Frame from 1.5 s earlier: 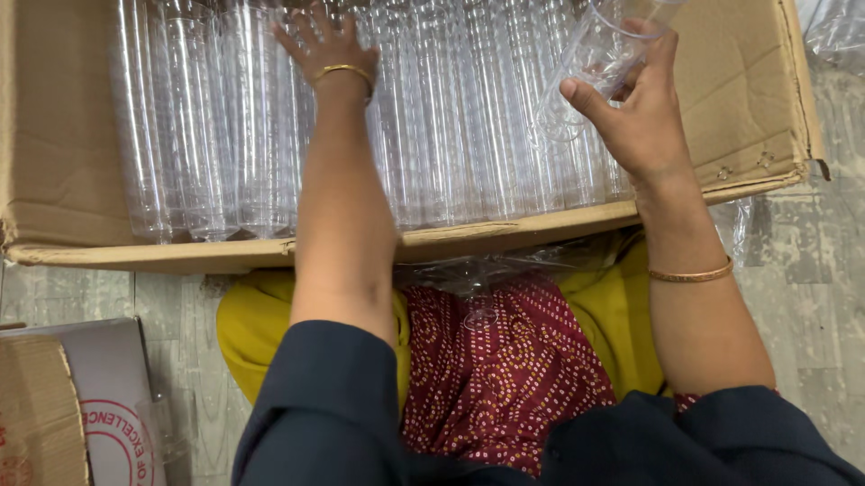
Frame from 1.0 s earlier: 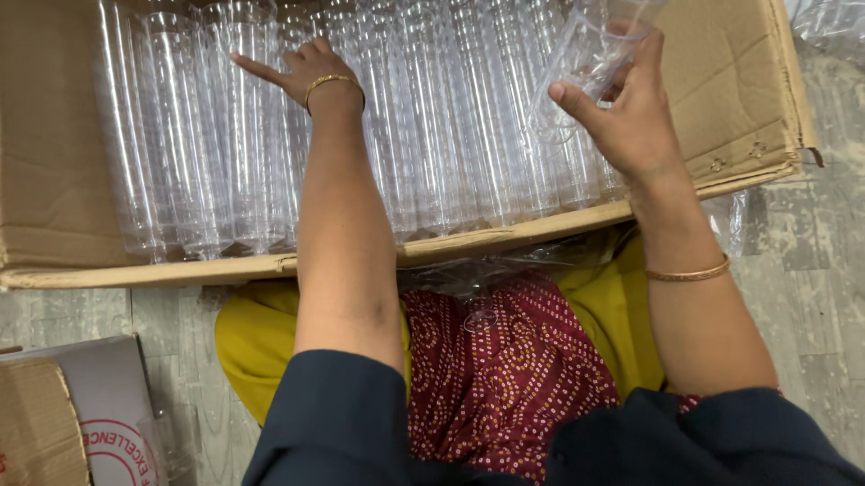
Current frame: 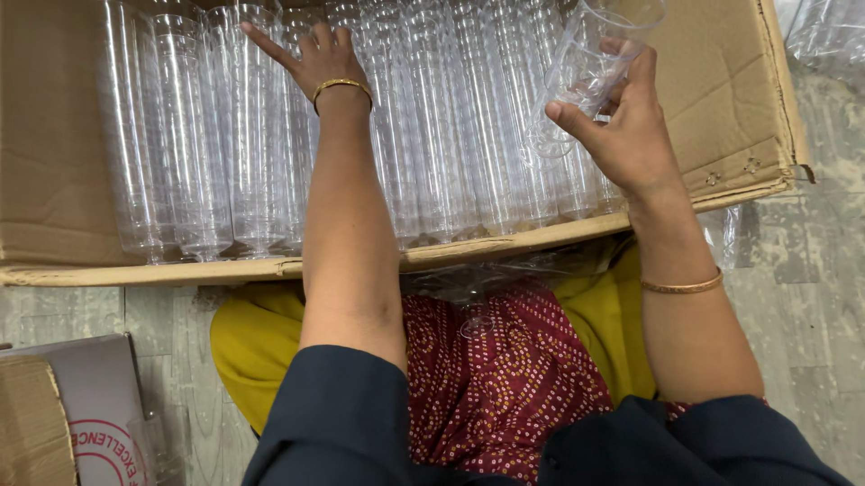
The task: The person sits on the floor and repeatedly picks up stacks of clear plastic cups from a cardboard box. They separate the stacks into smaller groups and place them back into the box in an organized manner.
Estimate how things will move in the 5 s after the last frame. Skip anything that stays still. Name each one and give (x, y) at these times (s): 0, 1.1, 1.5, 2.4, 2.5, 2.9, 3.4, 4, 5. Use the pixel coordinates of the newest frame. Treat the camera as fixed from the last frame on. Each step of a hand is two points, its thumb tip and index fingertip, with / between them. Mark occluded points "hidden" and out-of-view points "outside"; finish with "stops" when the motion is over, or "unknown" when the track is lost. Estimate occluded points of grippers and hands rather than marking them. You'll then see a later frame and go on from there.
short stack of clear plastic cups: (595, 73) (599, 62) (590, 69) (582, 65) (584, 63) (580, 68) (577, 73) (551, 58) outside
long stack of clear plastic cups: (305, 132) (308, 130) (312, 129) (311, 126) (311, 126) (314, 125) (313, 127) (292, 107) (292, 107)
long stack of clear plastic cups: hidden hidden hidden hidden hidden hidden hidden (601, 96) outside
left hand: (333, 69)/(333, 32) (303, 61)/(239, 41) (318, 66)/(255, 34) (320, 65)/(255, 19) (319, 66)/(258, 23) (320, 66)/(259, 24) (319, 66)/(258, 22) (408, 39)/outside (408, 73)/(375, 13)
right hand: (549, 108)/(604, 42) (555, 111)/(608, 44) (552, 109)/(603, 46) (544, 113)/(594, 45) (542, 113)/(593, 45) (542, 114)/(591, 50) (539, 119)/(588, 52) (518, 87)/(555, 31) (580, 78)/(608, 57)

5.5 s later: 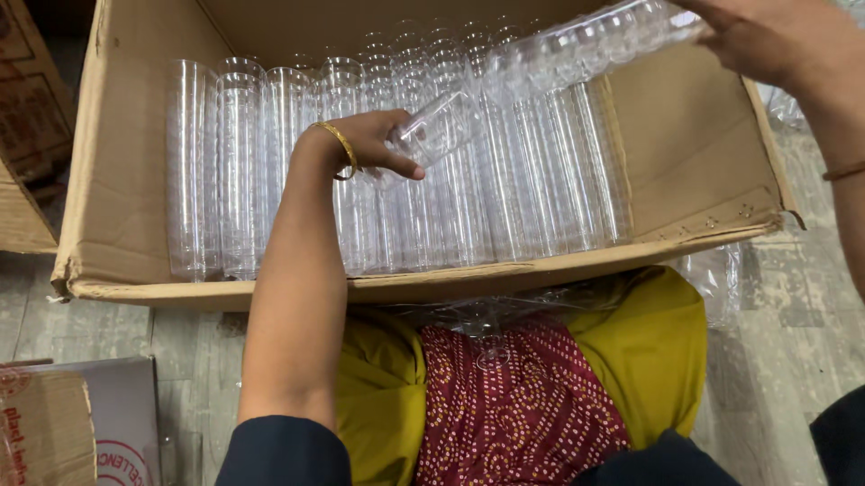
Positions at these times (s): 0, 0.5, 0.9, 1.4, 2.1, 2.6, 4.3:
long stack of clear plastic cups: (546, 63) (479, 66) (421, 76) (423, 86) (456, 101) (491, 103) (268, 160)
left hand: (420, 176)/(411, 136) (442, 181)/(400, 135) (434, 168)/(378, 134) (435, 166)/(380, 130) (444, 177)/(388, 145) (449, 192)/(401, 153) (339, 189)/(294, 202)

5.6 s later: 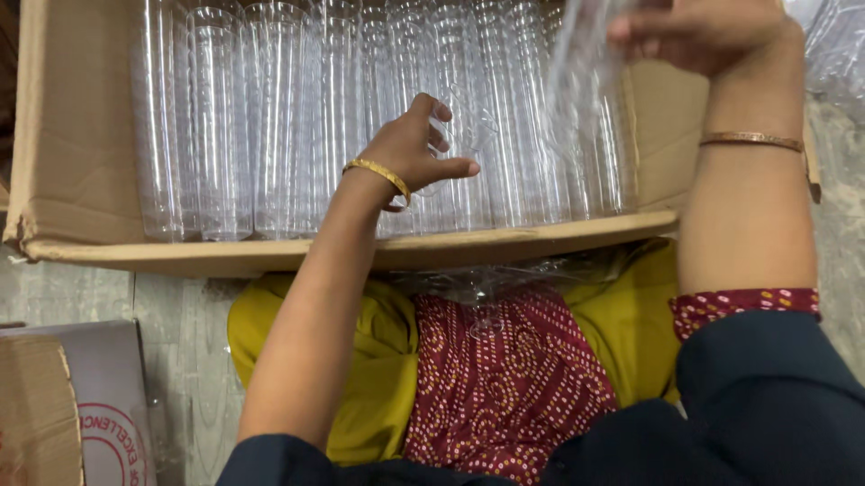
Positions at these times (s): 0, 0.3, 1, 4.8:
clear plastic cup: (462, 128) (478, 137) hidden hidden
long stack of clear plastic cups: (581, 68) (550, 71) (469, 80) (233, 61)
left hand: (478, 174)/(442, 116) (507, 192)/(466, 143) (479, 187)/(444, 142) (298, 146)/(220, 98)

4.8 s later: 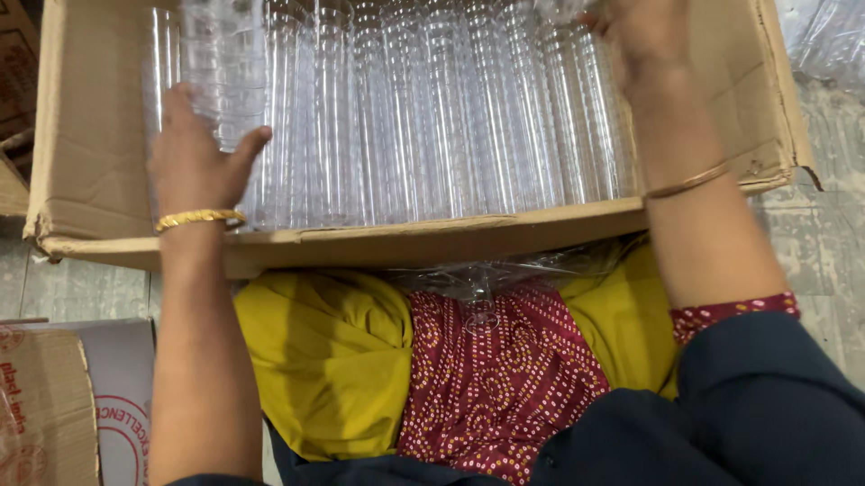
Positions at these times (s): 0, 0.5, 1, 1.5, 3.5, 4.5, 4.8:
long stack of clear plastic cups: (223, 68) (218, 110) (223, 122) stops
stack of clear plastic cups: hidden (521, 61) (397, 66) (365, 46) (345, 101) (362, 95) (363, 96)
left hand: (274, 141)/(202, 99) (264, 177)/(179, 168) (415, 123)/(359, 64) (384, 113)/(327, 71) (353, 173)/(309, 137) (388, 167)/(339, 111) (384, 169)/(336, 114)

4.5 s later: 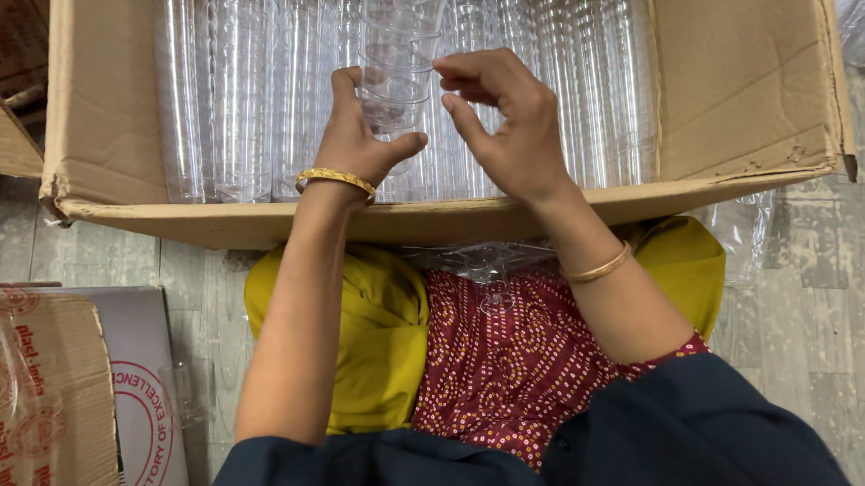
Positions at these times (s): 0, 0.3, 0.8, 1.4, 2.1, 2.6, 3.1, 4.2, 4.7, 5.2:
stack of clear plastic cups: (401, 61) (402, 62) (409, 63) (416, 64) (434, 63) (445, 51) (441, 54) (229, 53) (243, 79) (243, 79)
short stack of clear plastic cups: hidden hidden hidden hidden hidden hidden hidden (707, 6) (571, 41) (438, 50)
left hand: (424, 139)/(375, 78) (420, 142)/(371, 81) (431, 137)/(374, 78) (429, 133)/(380, 82) (430, 143)/(384, 82) (403, 155)/(363, 87) (367, 159)/(326, 87) (270, 105)/(192, 34) (299, 121)/(267, 71) (445, 123)/(391, 70)
right hand: (442, 97)/(438, 65) (423, 121)/(420, 73) (433, 126)/(433, 98) (436, 117)/(441, 78) (497, 60)/(521, 6) (572, 45)/outside (582, 66)/outside (715, 7)/outside (531, 71)/(546, 36) (618, 49)/(633, 34)

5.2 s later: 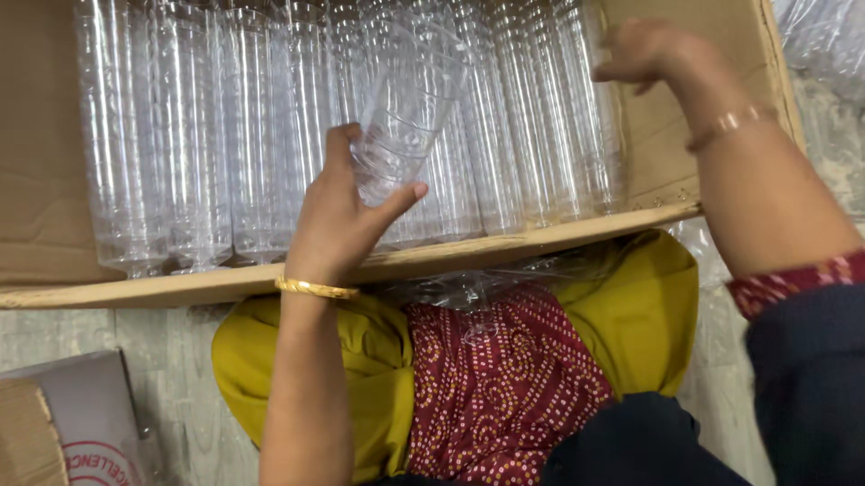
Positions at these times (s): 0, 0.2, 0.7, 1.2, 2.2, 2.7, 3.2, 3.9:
short stack of clear plastic cups: (409, 115) (423, 125) (429, 137) hidden hidden hidden hidden hidden
long stack of clear plastic cups: (595, 108) (595, 108) (588, 75) (446, 106) (446, 98) (479, 100) (512, 107) (393, 94)
left hand: (424, 192)/(360, 134) (427, 195)/(368, 139) (436, 206)/(375, 147) (465, 196)/(430, 143) (443, 200)/(392, 130) (440, 212)/(398, 135) (442, 220)/(407, 143) (419, 181)/(348, 121)
right hand: (588, 84)/(601, 66) (594, 109)/(634, 111) (587, 52)/(606, 18) (491, 191)/(469, 124) (465, 214)/(462, 164) (533, 169)/(570, 75) (629, 135)/(716, 42) (467, 149)/(464, 145)

